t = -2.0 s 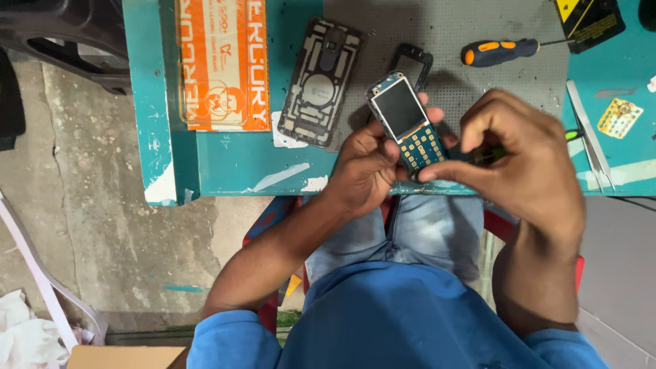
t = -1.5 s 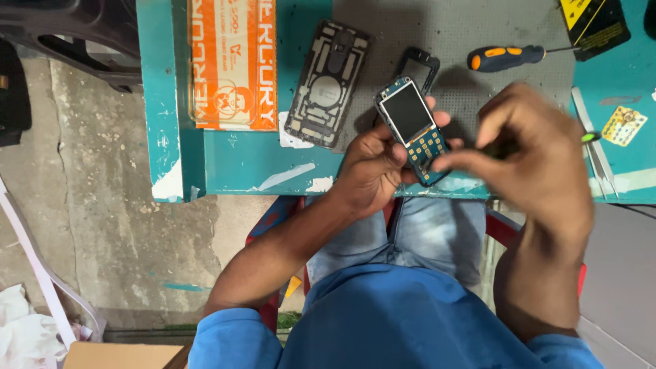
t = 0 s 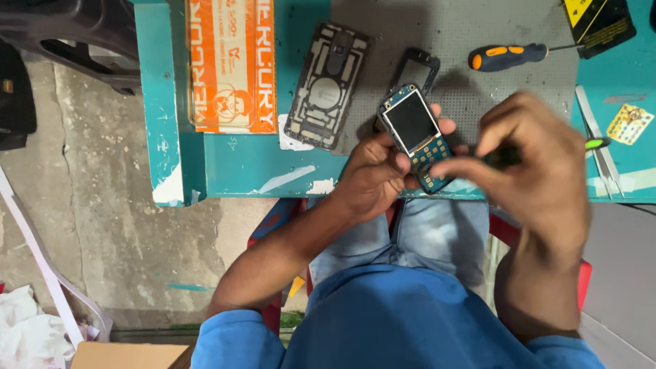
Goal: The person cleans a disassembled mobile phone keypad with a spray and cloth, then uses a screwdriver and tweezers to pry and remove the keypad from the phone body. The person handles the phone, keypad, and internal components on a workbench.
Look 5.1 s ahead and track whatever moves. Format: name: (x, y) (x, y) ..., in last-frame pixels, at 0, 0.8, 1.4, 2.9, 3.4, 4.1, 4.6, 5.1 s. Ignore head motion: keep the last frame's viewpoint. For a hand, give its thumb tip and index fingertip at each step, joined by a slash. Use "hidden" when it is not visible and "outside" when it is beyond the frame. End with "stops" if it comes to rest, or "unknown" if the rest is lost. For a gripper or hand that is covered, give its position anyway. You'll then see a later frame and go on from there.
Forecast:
opened keypad phone with exposed blue circuit board: (418, 139) (436, 138) (437, 139) (438, 142) (439, 146) (427, 151) (429, 157) (431, 160)
black and green toothbrush: (512, 157) (498, 141) (506, 138) (515, 141) (497, 158) (514, 144) (495, 155) (487, 154)
left hand: (408, 162)/(428, 116) (417, 151)/(446, 119) (416, 154)/(448, 116) (418, 159)/(444, 119) (421, 163)/(445, 122) (412, 174)/(437, 126) (414, 177)/(443, 136) (414, 180)/(448, 144)
right hand: (435, 164)/(491, 145) (459, 151)/(499, 133) (468, 150)/(503, 134) (474, 159)/(504, 132) (469, 155)/(504, 134) (458, 160)/(502, 149) (445, 177)/(487, 140) (441, 171)/(487, 110)

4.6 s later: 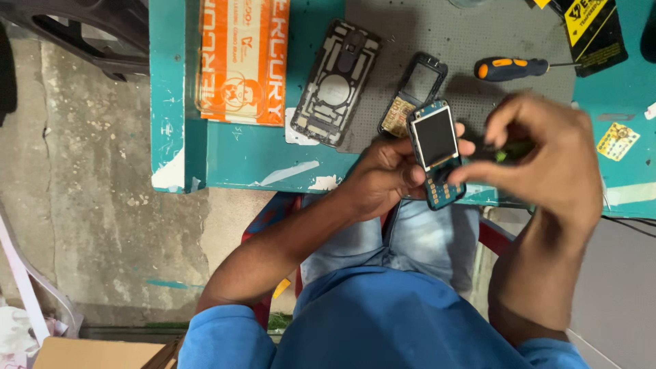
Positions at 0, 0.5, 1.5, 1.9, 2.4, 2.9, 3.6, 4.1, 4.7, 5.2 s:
black and green toothbrush: (502, 156) (496, 154) (509, 145) (491, 159) (500, 163) (497, 161) (500, 186) (502, 150) (513, 136) (503, 143)
right hand: (452, 176)/(496, 141) (449, 169)/(498, 111) (461, 166)/(503, 152) (453, 174)/(496, 158) (455, 168)/(507, 156) (450, 166)/(499, 155) (455, 200)/(489, 184) (517, 145)/(511, 165) (521, 132)/(503, 153) (516, 142)/(499, 155)

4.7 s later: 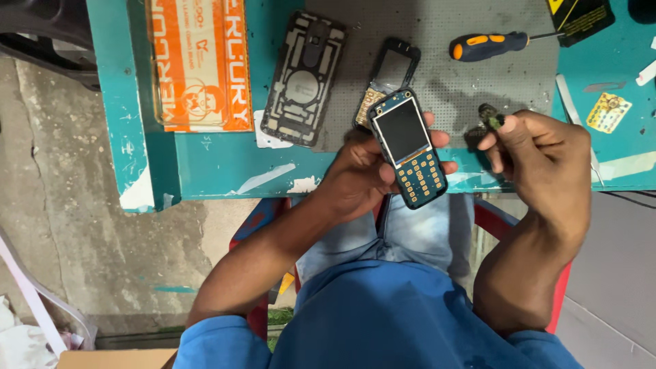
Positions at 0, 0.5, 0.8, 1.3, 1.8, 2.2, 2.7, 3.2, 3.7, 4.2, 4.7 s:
opened keypad phone with exposed blue circuit board: (408, 150) (405, 150) (404, 148) (402, 149) (403, 151) (403, 150) (400, 148) (393, 134) (397, 134) stops
black and green toothbrush: (495, 122) (485, 130) (469, 163) (451, 180) (434, 179) (450, 167) (433, 172) (503, 163) (506, 167) (544, 153) (545, 154)
left hand: (386, 174)/(425, 123) (385, 174)/(422, 126) (394, 180)/(414, 123) (401, 185)/(399, 127) (405, 185)/(396, 128) (405, 180)/(395, 130) (404, 182)/(391, 129) (406, 166)/(388, 115) (409, 166)/(389, 114) (409, 166)/(390, 117) (410, 165)/(395, 113)
right hand: (504, 118)/(487, 141) (499, 129)/(482, 144) (482, 159)/(482, 147) (443, 189)/(454, 174) (429, 187)/(434, 189) (437, 177)/(443, 177) (432, 181)/(437, 182) (512, 181)/(511, 162) (528, 177)/(516, 164) (557, 171)/(555, 147) (550, 159)/(558, 135)

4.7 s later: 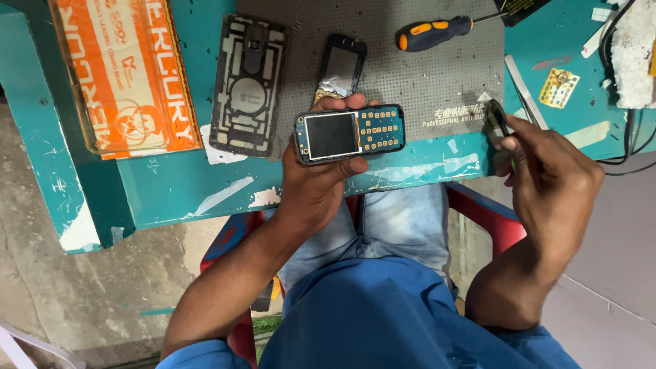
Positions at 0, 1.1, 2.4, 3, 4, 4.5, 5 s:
black and green toothbrush: (503, 133) outside hidden hidden outside outside outside
right hand: (509, 138)/(513, 113) outside outside outside outside outside outside

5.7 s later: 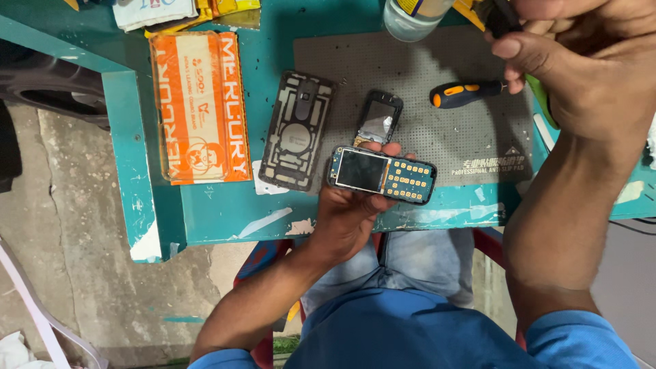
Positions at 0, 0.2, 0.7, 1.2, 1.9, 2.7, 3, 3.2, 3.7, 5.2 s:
opened keypad phone with exposed blue circuit board: (382, 175) (382, 175) (390, 176) (395, 180) (389, 185) (386, 184) (388, 185) (386, 180) (388, 184) (381, 171)
black and green toothbrush: (530, 80) (527, 81) (453, 198) (409, 206) (399, 213) (399, 215) (400, 195) (402, 199) (401, 188) (504, 174)
left hand: (383, 199)/(379, 151) (383, 200)/(377, 150) (395, 205)/(384, 154) (405, 212)/(384, 166) (402, 215)/(378, 169) (398, 215)/(374, 172) (398, 214)/(376, 170) (397, 213)/(375, 168) (398, 216)/(376, 167) (375, 189)/(380, 138)
right hand: (514, 38)/(527, 30) (522, 46)/(528, 31) (453, 195)/(461, 178) (421, 205)/(425, 200) (412, 215)/(412, 204) (412, 220)/(409, 209) (412, 195)/(411, 188) (413, 206)/(412, 194) (409, 198)/(407, 184) (500, 167)/(510, 146)

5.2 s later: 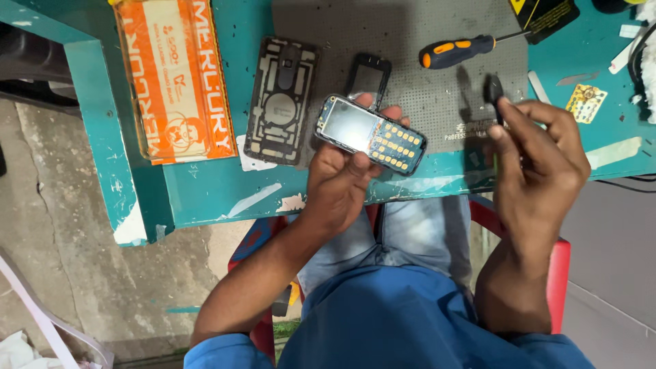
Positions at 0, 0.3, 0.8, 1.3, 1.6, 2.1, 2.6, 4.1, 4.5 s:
black and green toothbrush: (498, 123) (498, 75) (491, 77) stops
pale cleaning cloth: hidden hidden hidden (603, 27) (412, 157) (401, 137) (392, 144) (399, 158) (433, 161)
left hand: (364, 154)/(367, 101) (344, 144)/(366, 96) (332, 140)/(370, 98) (342, 137)/(375, 98) (348, 136)/(376, 98) (359, 156)/(383, 103) (354, 157)/(379, 108) (356, 163)/(387, 112) (356, 148)/(382, 109)
right hand: (494, 122)/(504, 97) (534, 78)/(534, 55) outside (564, 81)/(566, 78) (430, 183)/(440, 176) (378, 193)/(388, 158) (391, 177)/(378, 175) (383, 184)/(368, 171) (449, 198)/(425, 177)

